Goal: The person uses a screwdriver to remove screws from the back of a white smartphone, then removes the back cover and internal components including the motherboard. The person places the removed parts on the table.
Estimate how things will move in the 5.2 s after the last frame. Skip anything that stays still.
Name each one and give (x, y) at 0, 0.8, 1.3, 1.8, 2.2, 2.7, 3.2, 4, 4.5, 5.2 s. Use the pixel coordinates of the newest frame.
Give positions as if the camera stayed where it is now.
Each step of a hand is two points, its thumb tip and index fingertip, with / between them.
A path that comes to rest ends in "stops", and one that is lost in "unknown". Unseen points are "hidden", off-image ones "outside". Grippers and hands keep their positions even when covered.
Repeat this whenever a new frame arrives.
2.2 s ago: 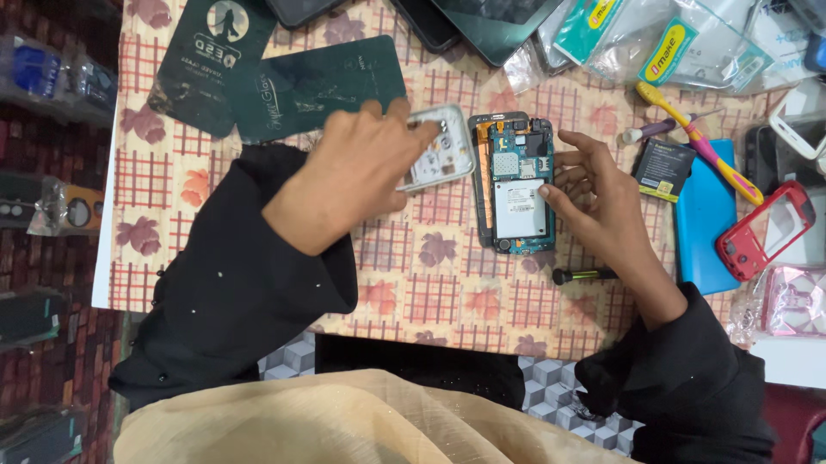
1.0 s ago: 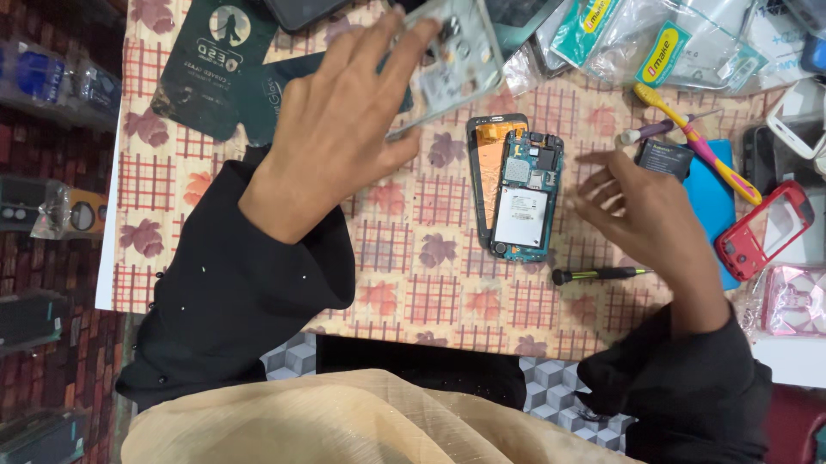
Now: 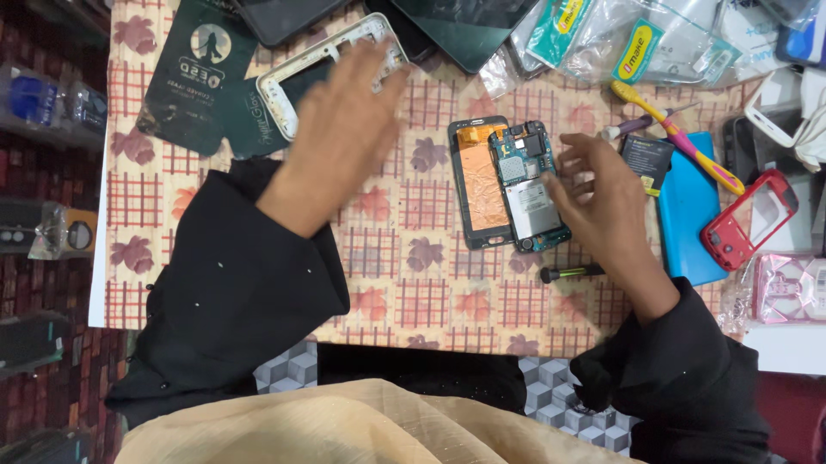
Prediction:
black phone midframe with white label: (530, 193) (519, 191) (502, 201) (512, 202) (529, 183) (506, 192) (500, 205) stops
copper-backed phone display panel: (483, 180) (478, 189) (471, 200) (481, 207) (478, 167) (478, 167) (478, 167) (478, 167) (478, 167) (479, 136)
teal motherboard: (521, 157) (517, 153) (491, 168) (497, 169) (514, 125) (494, 158) (490, 173) (494, 172) (496, 172) (501, 170)
left hand: (397, 130)/(398, 70) (487, 169)/(493, 134) (490, 164)/(492, 125) (493, 163)/(494, 118) (534, 225)/(541, 149) (505, 248)/(500, 239) (515, 269)/(509, 250) (486, 270)/(478, 267) (489, 264)/(481, 261) (482, 203)/(477, 149)
right hand: (545, 179)/(565, 138) (504, 201)/(541, 126) (516, 190)/(538, 131) (531, 181)/(561, 123) (546, 166)/(599, 115) (528, 184)/(568, 131) (523, 199)/(561, 139) (520, 202)/(551, 144) (521, 204)/(549, 148) (522, 221)/(540, 151)

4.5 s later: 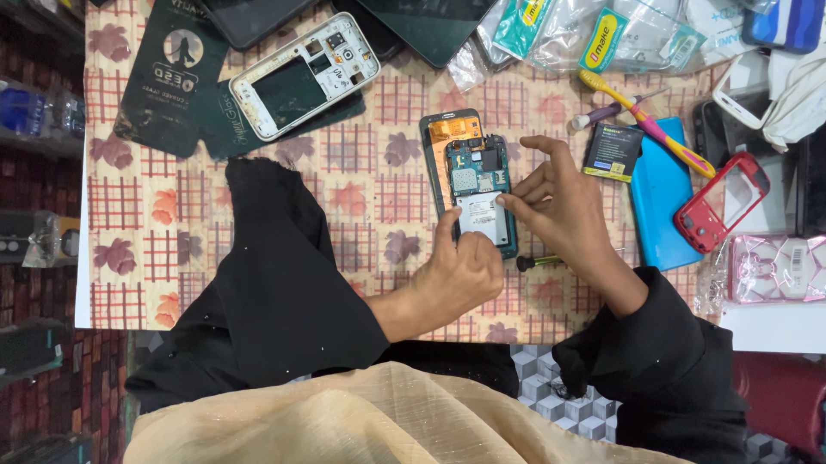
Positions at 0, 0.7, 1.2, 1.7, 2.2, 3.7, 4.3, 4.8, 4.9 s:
copper-backed phone display panel: (441, 168) (452, 136) (450, 131) (452, 136) (448, 156) (457, 147) (451, 163) (456, 168) (456, 168)
teal motherboard: (478, 169) (483, 166) (491, 154) (498, 154) (534, 195) (563, 165) stops
yellow and pink toothbrush: (647, 122) (647, 122) (647, 122) (647, 122) (647, 122) (658, 98) (563, 175) (608, 175) (609, 180)
left hand: (475, 260)/(467, 257) (466, 200)/(458, 148) (472, 176)/(457, 145) (482, 183)/(466, 166) (505, 215)/(487, 197) (461, 244)/(448, 147) (459, 239)/(468, 156) stops
right hand: (503, 200)/(527, 143) (505, 216)/(519, 147) (494, 271)/(484, 235) (507, 270)/(488, 240) (526, 219)/(541, 172) (677, 119)/(682, 113) (613, 193)/(585, 175) (646, 187)/(627, 167) (648, 195)/(625, 169)

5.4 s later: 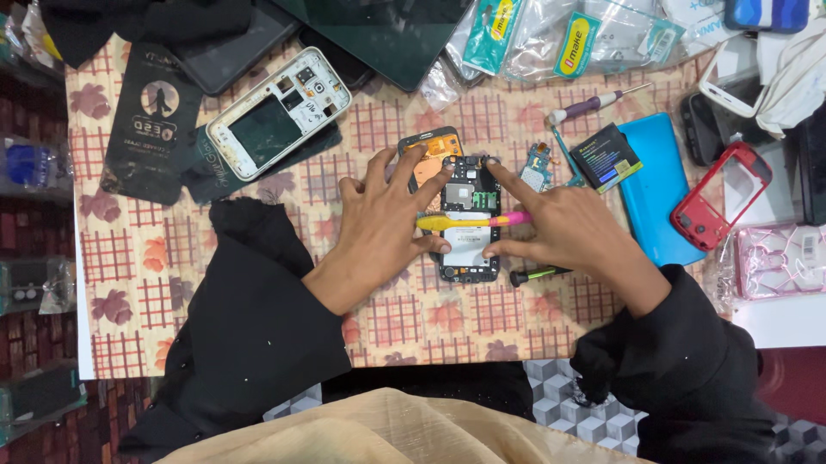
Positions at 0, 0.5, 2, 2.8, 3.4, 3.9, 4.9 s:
black phone midframe with white label: (470, 217) (468, 221) (464, 201) (470, 222) (463, 215) stops
copper-backed phone display panel: (432, 174) (430, 174) (424, 161) (437, 194) (429, 202) stops
yellow and pink toothbrush: (510, 219) (508, 214) (569, 229) (477, 272) (474, 285) (601, 122) (641, 141)
black and green screwdriver: (542, 272) (542, 272) (542, 272) (542, 272) (542, 272) (570, 335) (560, 329)
left hand: (443, 258)/(446, 174) (443, 257)/(445, 173) (443, 242)/(429, 163) (429, 220)/(437, 156) (408, 183)/(405, 167) (523, 339)/(549, 312) (512, 348)/(517, 332)
right hand: (488, 259)/(497, 164) (499, 245)/(504, 166) (573, 227)/(562, 211) (488, 296)/(486, 249) (487, 286)/(482, 261) (612, 143)/(614, 120) (572, 336)/(548, 301)

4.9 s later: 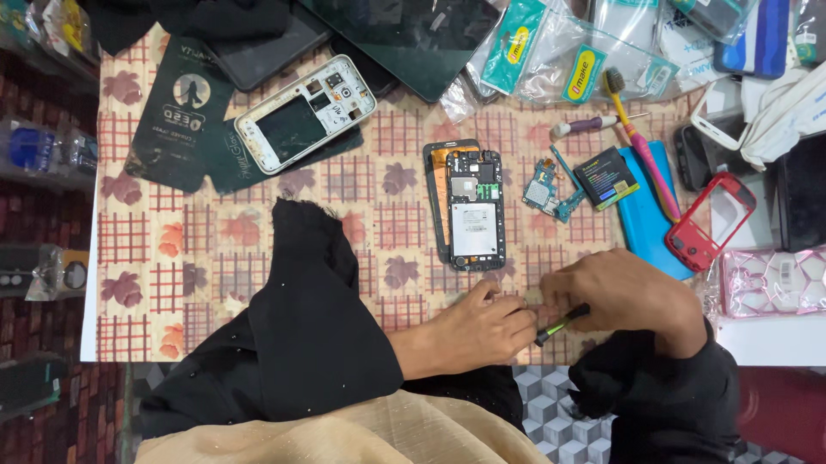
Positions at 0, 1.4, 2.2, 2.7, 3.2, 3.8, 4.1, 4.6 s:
black phone midframe with white label: (475, 210) (489, 207) (482, 209) (487, 214) (479, 205) (481, 194) (481, 194) (486, 201)
copper-backed phone display panel: (441, 200) (458, 195) (453, 194) (454, 197) (451, 199) stops
black and green screwdriver: (565, 321) (684, 153) stops
left hand: (517, 342)/(522, 326) (446, 169)/(447, 154) (443, 166)/(438, 153) (443, 166)/(439, 153) (437, 164)/(440, 150) (441, 162)/(441, 146) (445, 166)/(443, 152) (451, 168)/(447, 152)
right hand: (574, 333)/(551, 299) (498, 273)/(494, 139) (493, 220)/(506, 111) (494, 155)/(500, 110) (502, 155)/(517, 98) (510, 144)/(531, 100) (509, 144)/(526, 101) (501, 161)/(506, 110)

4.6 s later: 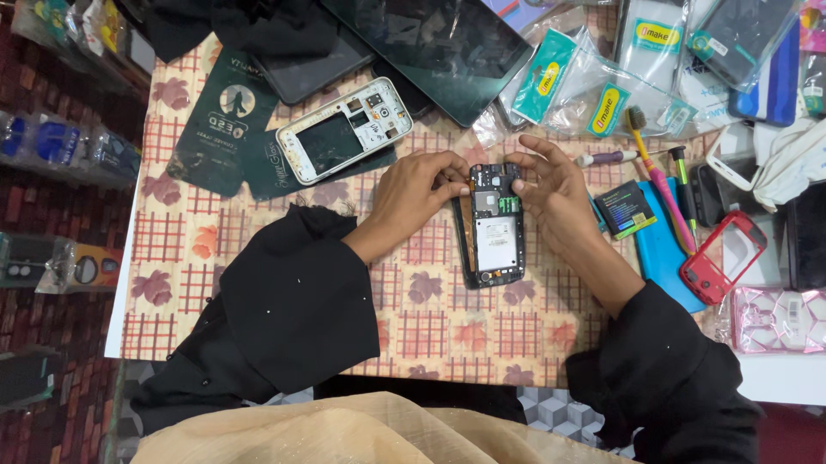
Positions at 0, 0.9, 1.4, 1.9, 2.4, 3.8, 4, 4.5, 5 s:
black phone midframe with white label: (497, 224) (511, 226) (510, 227) (507, 231) (507, 228) (498, 236) (496, 237) (491, 239) (489, 240)
copper-backed phone display panel: (466, 226) (481, 237) (482, 241) (482, 241) (480, 238) (474, 246) (471, 247) hidden hidden
left hand: (467, 191)/(464, 176) (472, 200)/(473, 189) (468, 209)/(475, 195) (468, 206)/(467, 195) (473, 199)/(465, 182) (467, 205)/(465, 184) (473, 227)/(466, 185) (488, 280)/(482, 183) (476, 294)/(482, 202)
right hand: (514, 188)/(520, 141) (522, 184)/(525, 149) (520, 187)/(521, 152) (517, 191)/(517, 154) (517, 188)/(521, 155) (507, 198)/(507, 174) (504, 201)/(507, 173) (508, 203)/(507, 174) (539, 207)/(543, 177)

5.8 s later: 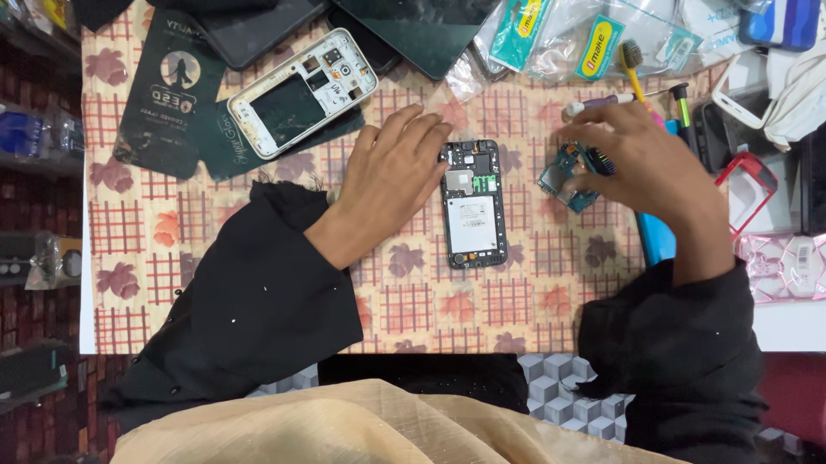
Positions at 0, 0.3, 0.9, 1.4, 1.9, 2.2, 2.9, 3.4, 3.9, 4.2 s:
teal motherboard: (567, 178) (566, 179) (527, 159) (512, 162) (536, 141) (530, 152) (545, 136) (529, 132) stops
narrow teal circuit board strip: hidden hidden hidden hidden hidden hidden (587, 130) (535, 187) (502, 216) (501, 229)
left hand: (442, 169)/(444, 124) (434, 165)/(433, 125) (436, 168)/(435, 134) (435, 170)/(434, 143) (434, 172)/(431, 145) (433, 173)/(430, 147) (431, 173)/(429, 148) (430, 173)/(425, 149) (413, 174)/(422, 146) (412, 172)/(421, 145)
right hand: (575, 187)/(564, 137) (575, 188)/(556, 161) (522, 166)/(543, 114) (521, 195)/(522, 126) (551, 174)/(547, 131) (547, 184)/(541, 140) (604, 143)/(610, 110) (553, 172)/(546, 139) (514, 215)/(507, 204) (515, 231)/(510, 218)

